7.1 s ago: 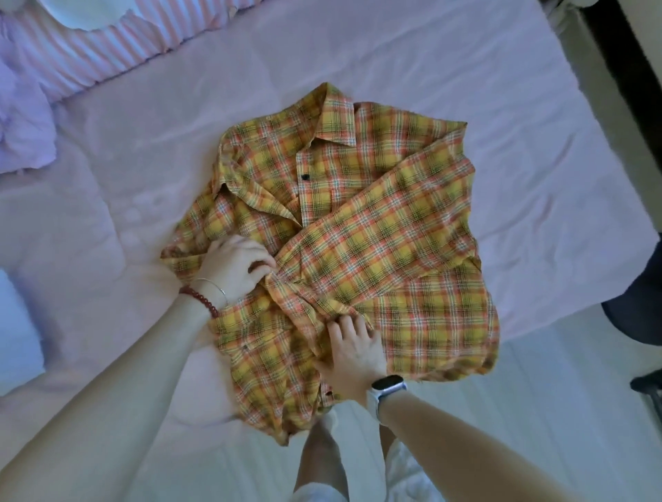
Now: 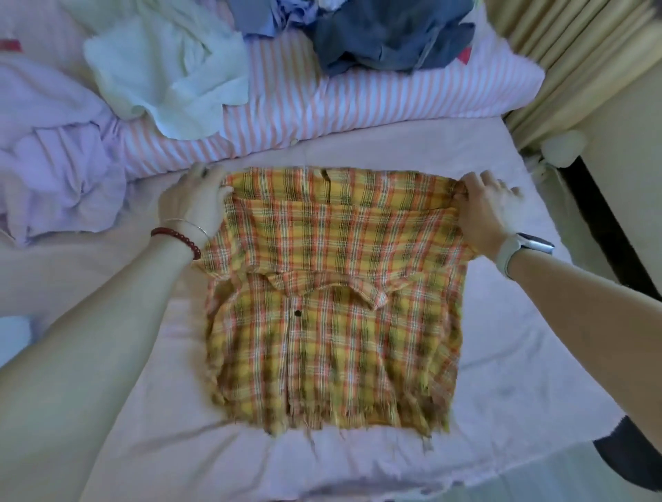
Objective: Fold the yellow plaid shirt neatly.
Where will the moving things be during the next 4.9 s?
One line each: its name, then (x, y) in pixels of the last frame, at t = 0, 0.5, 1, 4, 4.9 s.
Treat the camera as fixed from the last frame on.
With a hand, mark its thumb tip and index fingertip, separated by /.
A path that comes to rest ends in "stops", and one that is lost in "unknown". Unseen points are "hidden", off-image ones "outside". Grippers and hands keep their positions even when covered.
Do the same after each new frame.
yellow plaid shirt: (335, 295) (336, 329) (343, 339) (339, 333) (344, 335)
right hand: (464, 187)/(466, 180) (452, 377)/(453, 360) (392, 360)/(389, 333) (505, 397)/(505, 386) (350, 274)/(353, 250)

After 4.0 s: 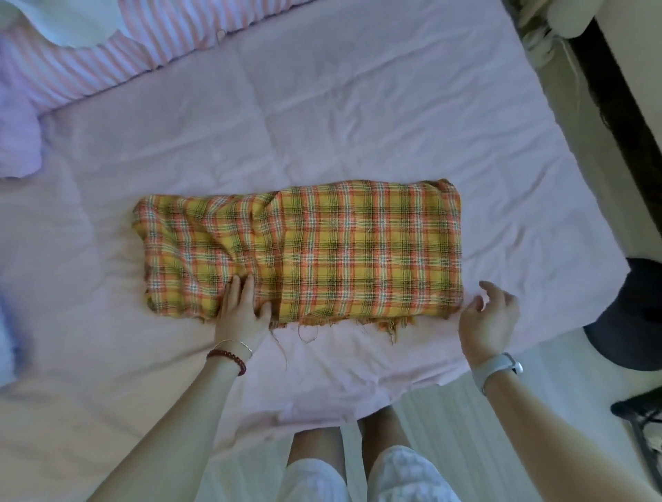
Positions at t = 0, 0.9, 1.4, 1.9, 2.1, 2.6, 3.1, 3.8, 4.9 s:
yellow plaid shirt: (302, 254) (305, 253) (303, 252) (289, 250) (293, 254) (290, 252) (264, 250) (201, 259) (209, 264)
left hand: (264, 301)/(246, 276) (164, 250)/(147, 231) (176, 182)/(179, 194) (226, 214)/(212, 188) (319, 273)/(311, 245) (319, 267)/(305, 238) (249, 273)/(245, 260) (153, 273)/(160, 273) (127, 239)/(134, 242)
right hand: (476, 295)/(478, 285) (305, 188)/(308, 161) (286, 239)/(289, 211) (362, 210)/(371, 187) (443, 242)/(465, 235) (418, 246)/(423, 246) (349, 229)/(354, 230) (222, 303)/(232, 285) (153, 194)/(162, 197)

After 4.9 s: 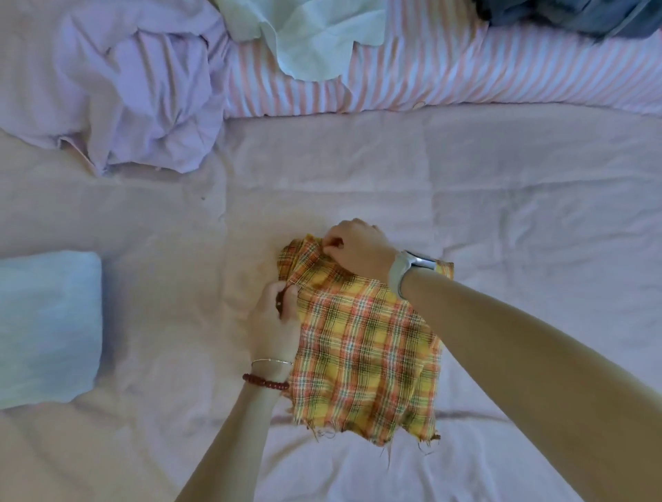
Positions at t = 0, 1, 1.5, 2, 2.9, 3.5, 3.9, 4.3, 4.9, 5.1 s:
yellow plaid shirt: (362, 336) (359, 337) (353, 332) (357, 332) (355, 328) (351, 326) (350, 328) (354, 328) stops
left hand: (289, 283)/(289, 286) (283, 285)/(282, 294) (279, 225)/(277, 236) (303, 291)/(286, 295) (315, 234)/(313, 238) (302, 224)/(299, 228) (278, 223)/(272, 226) (351, 271)/(349, 245) (300, 291)/(280, 264) (304, 291)/(282, 264)
right hand: (324, 242)/(323, 244) (342, 263)/(328, 240) (396, 324)/(392, 292) (424, 351)/(433, 345) (420, 311)/(423, 288) (404, 315)/(423, 287) (402, 317)/(418, 287) (385, 280)/(383, 253) (417, 320)/(438, 295) (415, 325)/(439, 299)

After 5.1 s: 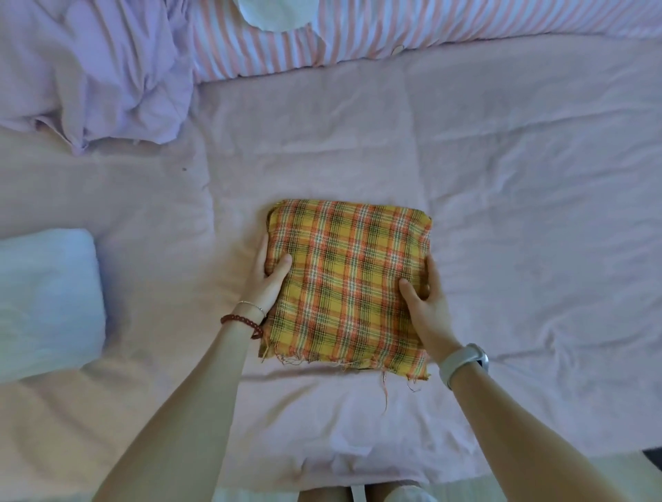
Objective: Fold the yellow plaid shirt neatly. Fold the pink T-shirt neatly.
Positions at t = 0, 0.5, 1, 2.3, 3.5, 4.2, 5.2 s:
yellow plaid shirt: (346, 286) (176, 388) outside outside stops
pink T-shirt: (95, 67) (95, 67) (95, 67) (95, 67) (183, 178) (288, 258) (264, 374)
left hand: (291, 251)/(268, 227) (75, 369)/(37, 331) outside (69, 213)/(53, 168) (205, 284)/(183, 229) (267, 305)/(263, 297) (224, 329)/(227, 324)
right hand: (402, 275)/(427, 249) (260, 348)/(292, 293) outside (102, 152)/(109, 112) (349, 301)/(354, 300) (347, 383)/(363, 338) (350, 375)/(341, 354)

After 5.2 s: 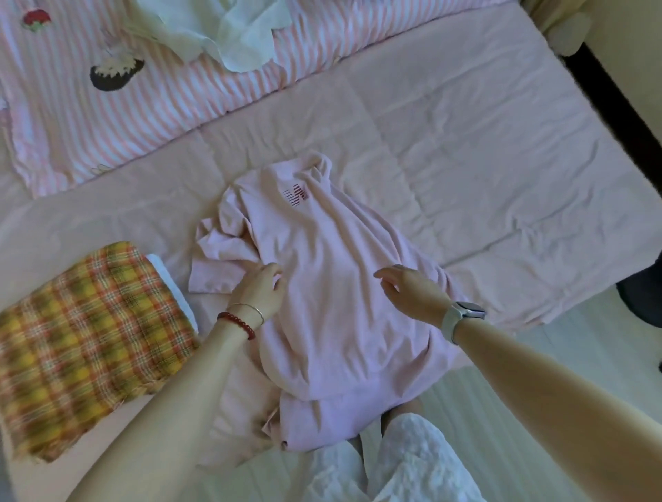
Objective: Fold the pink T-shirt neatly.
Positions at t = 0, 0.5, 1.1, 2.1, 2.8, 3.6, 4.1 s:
pink T-shirt: (326, 300) (325, 266) (358, 305) hidden hidden (436, 178) (419, 203)
left hand: (289, 275)/(287, 277) (245, 190)/(226, 194) (340, 248)/(344, 247) unknown
right hand: (386, 275)/(374, 269) (322, 158)/(325, 162) (336, 195)/(330, 209) unknown

